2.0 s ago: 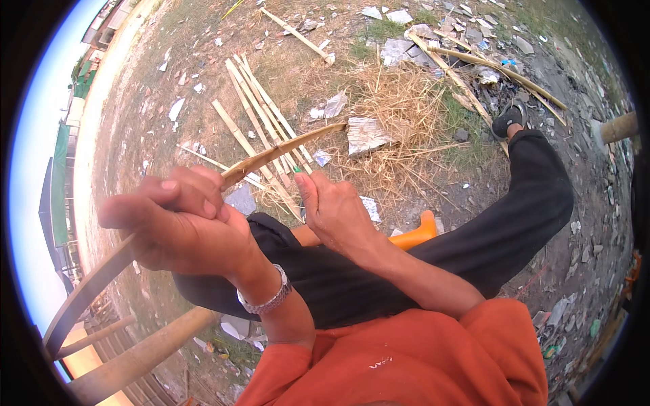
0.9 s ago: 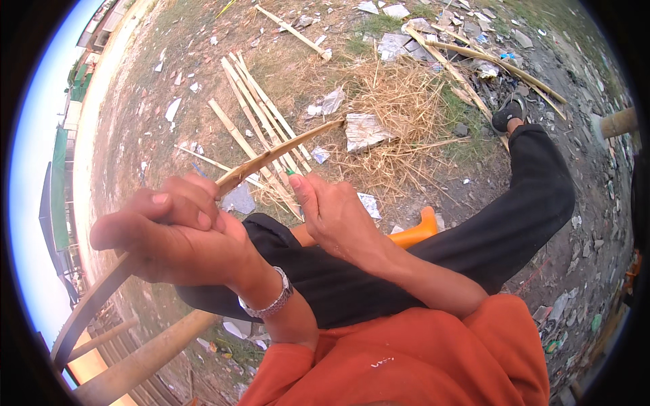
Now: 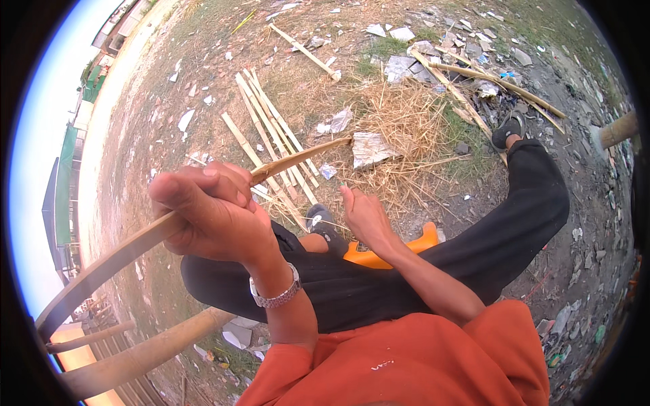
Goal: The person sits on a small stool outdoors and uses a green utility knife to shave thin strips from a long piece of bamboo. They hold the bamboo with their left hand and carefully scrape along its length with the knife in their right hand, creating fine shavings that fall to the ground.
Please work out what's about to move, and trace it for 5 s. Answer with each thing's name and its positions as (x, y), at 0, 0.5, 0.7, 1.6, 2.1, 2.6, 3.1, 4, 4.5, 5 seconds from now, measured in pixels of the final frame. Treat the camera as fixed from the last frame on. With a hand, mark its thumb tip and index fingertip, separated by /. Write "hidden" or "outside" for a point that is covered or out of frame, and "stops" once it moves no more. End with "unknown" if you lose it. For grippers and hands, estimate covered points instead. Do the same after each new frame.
long bamboo strip: (260, 175) (276, 179) (269, 176) (245, 179) (261, 185) (268, 187) (282, 187) (249, 187) (254, 188) (267, 182)
green utility knife: (341, 185) (306, 176) (316, 157) (344, 176) (308, 176) (303, 176) (310, 177) (315, 169) (333, 165) (354, 157)
left hand: (154, 194)/(209, 185) (163, 194)/(224, 187) (166, 152)/(222, 167) (141, 188)/(196, 184) (165, 199)/(216, 189) (168, 204)/(219, 187) (182, 216)/(233, 191) (148, 238)/(198, 209) (152, 268)/(207, 223) (158, 275)/(214, 221)
right hand: (343, 186)/(348, 198) (309, 186)/(321, 195) (329, 169)/(342, 176) (343, 172)/(350, 198) (318, 184)/(326, 214) (309, 183)/(321, 210) (319, 182)/(330, 214) (326, 175)/(335, 191) (332, 169)/(341, 191) (361, 162)/(367, 179)

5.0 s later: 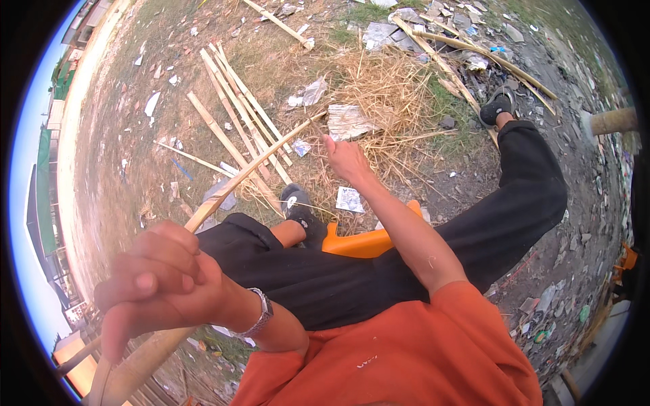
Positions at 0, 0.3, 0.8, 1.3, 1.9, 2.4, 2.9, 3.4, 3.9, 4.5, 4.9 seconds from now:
long bamboo strip: (205, 210) (196, 210) (190, 221) (184, 234) (184, 227) (188, 220) (202, 214) (188, 223) (189, 223) (188, 213) (187, 216)
green utility knife: (324, 135) (377, 151) (271, 167) (292, 160) (304, 145) (354, 140) (331, 146) (296, 157) (305, 148) (326, 136) (334, 128)
left hand: (115, 352)/(150, 280) (110, 340)/(141, 280) (112, 344)/(144, 281) (112, 335)/(146, 276) (106, 322)/(141, 271) (108, 327)/(139, 273) (97, 316)/(132, 270) (100, 322)/(134, 272) (105, 330)/(139, 274) (108, 335)/(138, 276) (103, 333)/(136, 279)
right hand: (332, 140)/(340, 158) (376, 154)/(385, 164) (277, 166)/(298, 194) (294, 164)/(307, 183) (307, 147)/(318, 168) (350, 139)/(361, 148) (318, 109)/(332, 118) (301, 156)/(317, 183) (309, 148)/(318, 169) (325, 139)/(336, 158) (338, 134)/(349, 132)

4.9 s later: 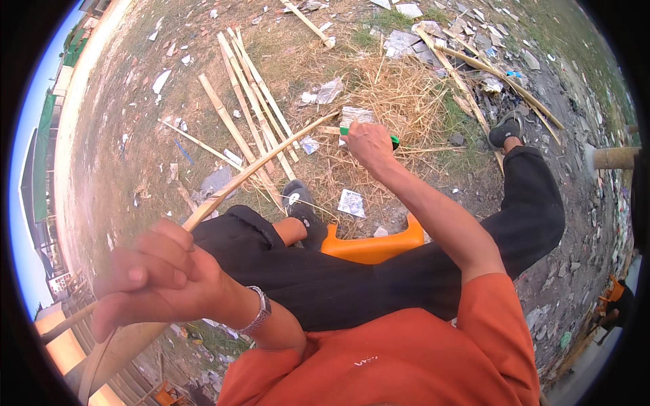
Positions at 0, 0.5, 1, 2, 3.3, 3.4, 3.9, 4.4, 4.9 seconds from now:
long bamboo strip: (203, 211) (202, 218) (193, 222) (205, 219) (198, 237) (191, 231) (193, 233) (202, 231) (198, 230)
green utility knife: (346, 131) (284, 176) (307, 163) (317, 147) (336, 149) (373, 158) (316, 148) (336, 141) (366, 118)
left hand: (101, 336)/(140, 277) (109, 337)/(144, 276) (108, 337)/(143, 276) (118, 346)/(150, 286) (117, 327)/(148, 271) (102, 304)/(138, 250) (113, 327)/(141, 272) (124, 350)/(152, 290) (116, 338)/(146, 280)
right hand: (349, 137)/(361, 136) (294, 170)/(308, 197) (305, 172)/(315, 193) (317, 152)/(327, 175) (342, 155)/(346, 169) (371, 158)/(372, 175) (318, 153)/(322, 168) (334, 140)/(345, 152) (368, 122)/(373, 143)

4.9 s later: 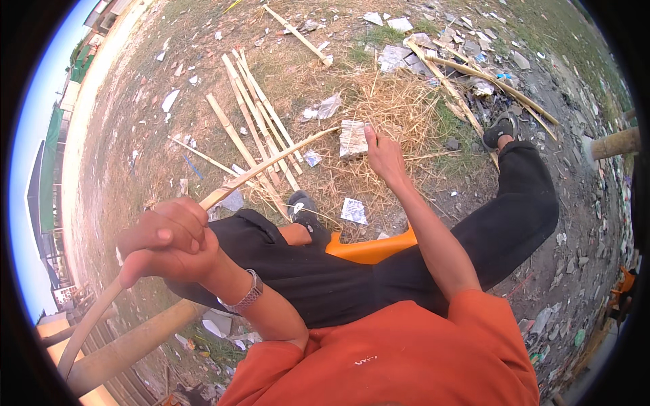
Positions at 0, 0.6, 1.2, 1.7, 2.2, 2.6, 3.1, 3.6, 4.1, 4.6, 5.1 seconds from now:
long bamboo strip: (215, 197) (206, 196) (214, 199) (218, 196) (218, 189) (231, 189) (226, 191) stops
green utility knife: (366, 126) (316, 163) (263, 202) (306, 169) (313, 160) (268, 189) (272, 188) (287, 178) (286, 177) (302, 166) (296, 168)
left hand: (124, 287)/(164, 235) (121, 277)/(154, 228) (127, 287)/(172, 229) (124, 257)/(169, 219) (119, 265)/(165, 217) (133, 292)/(182, 224) (126, 284)/(176, 223) (125, 280)/(173, 225) (125, 283)/(166, 220) (119, 274)/(162, 218) (122, 279)/(168, 224)
right hand: (366, 129)/(373, 149) (320, 170)/(328, 185) (261, 217)/(278, 219) (306, 179)/(311, 186) (307, 172)/(317, 185) (270, 202)/(284, 219) (274, 202)/(290, 215) (283, 187)/(297, 199) (288, 185)/(302, 197) (301, 176)/(311, 191) (300, 174)/(306, 190)

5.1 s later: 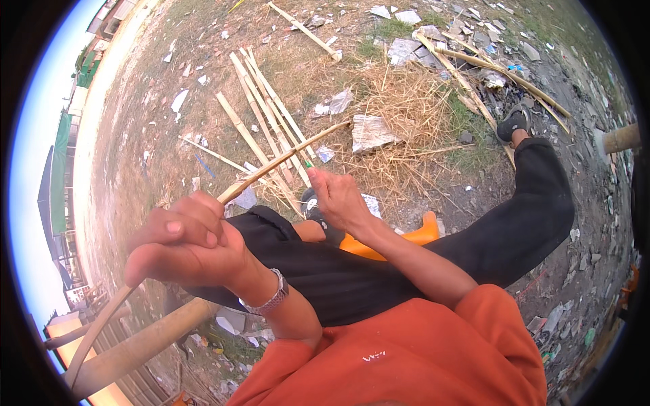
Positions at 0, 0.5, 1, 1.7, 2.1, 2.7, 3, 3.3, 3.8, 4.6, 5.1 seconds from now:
long bamboo strip: (233, 192) (230, 193) (230, 194) (237, 193) (240, 191) (233, 198) (237, 202) (237, 202) (240, 204) (198, 157) (227, 156)
green utility knife: (309, 165) (318, 163) (321, 153) (339, 146) (349, 139) (303, 161) (309, 178) (317, 175) (327, 174) (311, 159) (328, 152)
left hand: (130, 284)/(177, 227) (130, 281)/(175, 227) (128, 286)/(172, 235) (130, 284)/(173, 233) (133, 288)/(176, 234) (143, 306)/(183, 251) (151, 316)/(196, 260) (147, 312)/(192, 256) (155, 318)/(198, 258) (108, 231)/(158, 204) (141, 253)/(194, 209)
right hand: (313, 172)/(319, 188) (325, 163)/(332, 184) (325, 156)/(335, 174) (343, 147)/(352, 165) (346, 139)/(356, 155) (311, 165)/(323, 187) (310, 188)/(321, 205) (318, 185)/(321, 201) (328, 180)/(335, 195) (315, 161)/(324, 183) (330, 154)/(338, 176)

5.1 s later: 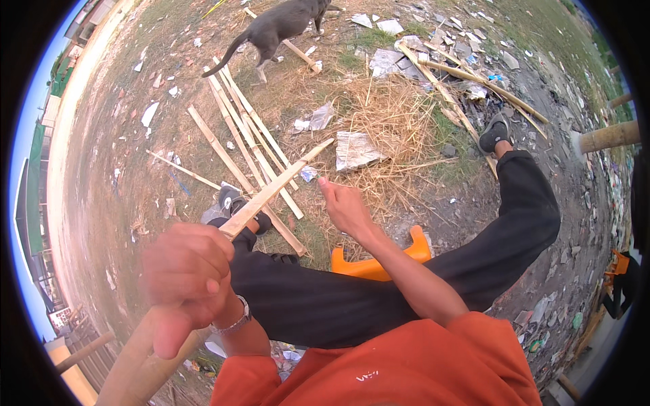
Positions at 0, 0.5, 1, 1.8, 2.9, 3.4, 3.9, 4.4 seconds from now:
long bamboo strip: (238, 221) (250, 221) (237, 221) (224, 218) (227, 213) (224, 216) (216, 225) (205, 241)
green utility knife: (319, 178) (304, 185) (301, 185) (307, 184) (320, 166) (323, 166) (257, 212) (266, 202)
left hand: (166, 359)/(208, 289) (149, 312)/(206, 281) (133, 302)/(196, 276) (117, 290)/(174, 264) (116, 291)/(172, 255) (110, 286)/(168, 247) (112, 261)/(157, 236) (121, 245)/(165, 237)
right hand: (323, 181)/(330, 202) (304, 190)/(314, 202) (306, 191)/(316, 214) (309, 186)/(314, 207) (322, 167)/(325, 188) (321, 169)/(323, 191) (261, 226)/(274, 227) (266, 214)/(280, 219)

